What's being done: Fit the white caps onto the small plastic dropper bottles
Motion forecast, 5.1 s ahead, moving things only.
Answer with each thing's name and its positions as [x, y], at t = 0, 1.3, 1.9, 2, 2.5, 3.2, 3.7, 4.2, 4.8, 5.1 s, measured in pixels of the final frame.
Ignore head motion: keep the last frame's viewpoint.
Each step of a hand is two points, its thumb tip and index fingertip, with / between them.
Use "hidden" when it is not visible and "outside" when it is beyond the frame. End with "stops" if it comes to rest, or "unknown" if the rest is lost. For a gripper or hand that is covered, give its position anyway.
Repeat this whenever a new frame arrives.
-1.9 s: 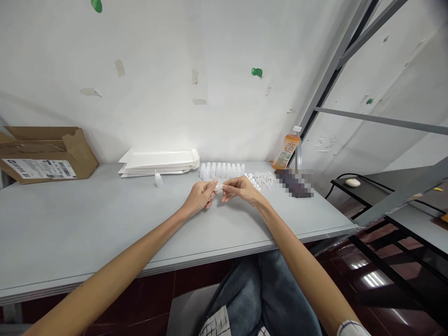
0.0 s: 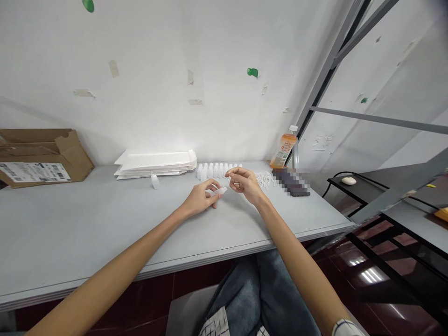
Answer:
small translucent dropper bottle: [220, 191] [222, 192] [216, 186] [215, 185] [215, 183] [213, 183] [212, 184] [211, 185] stops
white bottle cap: hidden hidden hidden hidden hidden [248, 193] [248, 192] [242, 194] [237, 193] [226, 189]
left hand: [226, 194]/[221, 190] [226, 193]/[224, 190] [217, 180]/[221, 187] [216, 180]/[220, 186] [219, 179]/[217, 187] [220, 184]/[213, 185] [220, 188]/[211, 182] [220, 190]/[214, 182] [215, 178]/[211, 183] [209, 177]/[206, 184]
right hand: [230, 174]/[229, 177] [232, 172]/[231, 173] [231, 172]/[231, 174] [230, 173]/[230, 174] [224, 177]/[224, 179] [247, 170]/[244, 171] [248, 187]/[251, 189] [242, 194]/[244, 196] [238, 196]/[238, 198] [226, 189]/[225, 189]

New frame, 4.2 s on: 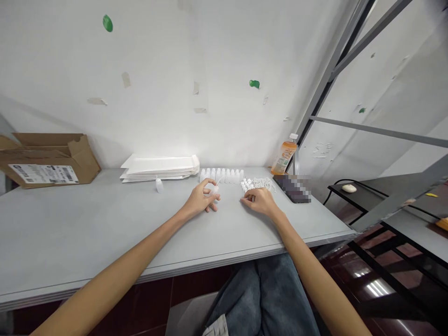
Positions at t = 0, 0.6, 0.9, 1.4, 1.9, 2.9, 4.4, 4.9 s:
white bottle cap: [244, 199] [238, 199] [228, 193] [218, 193] stops
left hand: [222, 195]/[216, 187] [218, 183]/[213, 187] [211, 181]/[209, 189] [211, 180]/[208, 190] [212, 182]/[209, 193] stops
right hand: [243, 199]/[245, 201] [239, 201]/[239, 203] [228, 194]/[227, 194] [218, 195]/[216, 191] [216, 190]/[221, 202] stops

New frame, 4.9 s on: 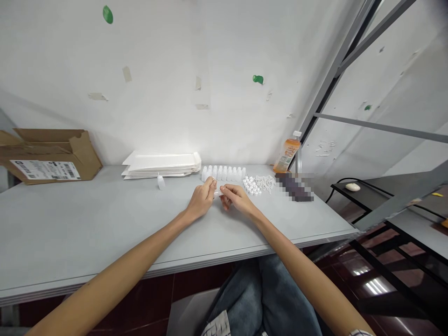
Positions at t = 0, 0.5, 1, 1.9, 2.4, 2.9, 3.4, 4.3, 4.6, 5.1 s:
left hand: [216, 182]/[214, 191] [217, 184]/[214, 192] [216, 182]/[214, 191] [218, 185]/[216, 194] [220, 193]/[220, 199] [223, 187]/[223, 190] [222, 186]/[219, 196] stops
right hand: [220, 187]/[226, 199] [220, 188]/[225, 199] [219, 188]/[226, 201] [225, 184]/[225, 190] [222, 188]/[223, 190] [228, 183]/[228, 184] [230, 181]/[228, 183] [227, 184]/[226, 188] stops

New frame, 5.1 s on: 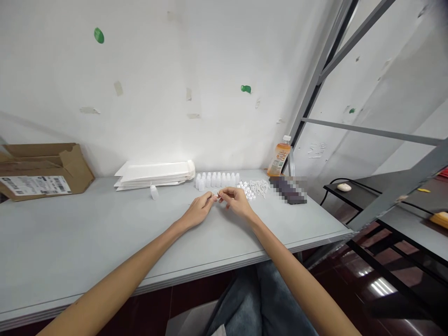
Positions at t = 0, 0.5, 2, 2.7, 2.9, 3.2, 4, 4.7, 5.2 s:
small translucent dropper bottle: [214, 197] [215, 197] [204, 195] [188, 190] [181, 189] [172, 188] [168, 191] stops
small translucent dropper bottle: [198, 181] [198, 181] [198, 181] [198, 181] [198, 181] [198, 181] [198, 181] [200, 181] [200, 192]
white bottle cap: [219, 197] [220, 197] [207, 193] [189, 187] [182, 186] [172, 184] [167, 187] stops
left hand: [216, 196]/[212, 205] [216, 196]/[212, 205] [210, 200]/[208, 195] [192, 193]/[185, 199] [187, 192]/[180, 198] [180, 191]/[172, 196] [181, 199]/[173, 209] [204, 185]/[201, 178] [207, 194]/[204, 192]
right hand: [218, 193]/[218, 197] [221, 192]/[220, 194] [225, 192]/[221, 196] [224, 195]/[221, 200] [224, 195]/[221, 200] [224, 195]/[221, 200] [224, 197]/[221, 201] [223, 196]/[220, 200] [247, 175]/[243, 176]

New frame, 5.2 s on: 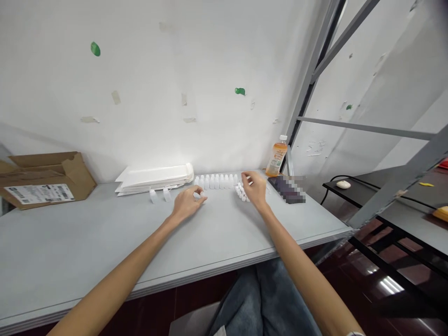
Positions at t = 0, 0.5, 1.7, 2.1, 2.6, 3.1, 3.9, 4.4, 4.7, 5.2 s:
small translucent dropper bottle: [197, 195] [203, 198] [208, 198] [210, 198] [212, 201] [213, 202] stops
small white dropper tip: hidden hidden hidden [263, 173] [266, 173] [234, 184] [221, 199] stops
left hand: [205, 196]/[202, 194] [208, 200]/[207, 200] [210, 201]/[208, 203] [211, 201]/[214, 198] [214, 204]/[215, 199] [214, 204]/[217, 200] [216, 205]/[220, 200] [217, 207]/[220, 202] [217, 206]/[221, 203] [217, 206]/[221, 194]
right hand: [244, 176]/[240, 177] [263, 181]/[261, 178] [264, 180]/[262, 179] [263, 176]/[261, 176] [269, 174]/[267, 173] [235, 185]/[235, 186] [224, 198]/[220, 201] [218, 202]/[218, 202] stops

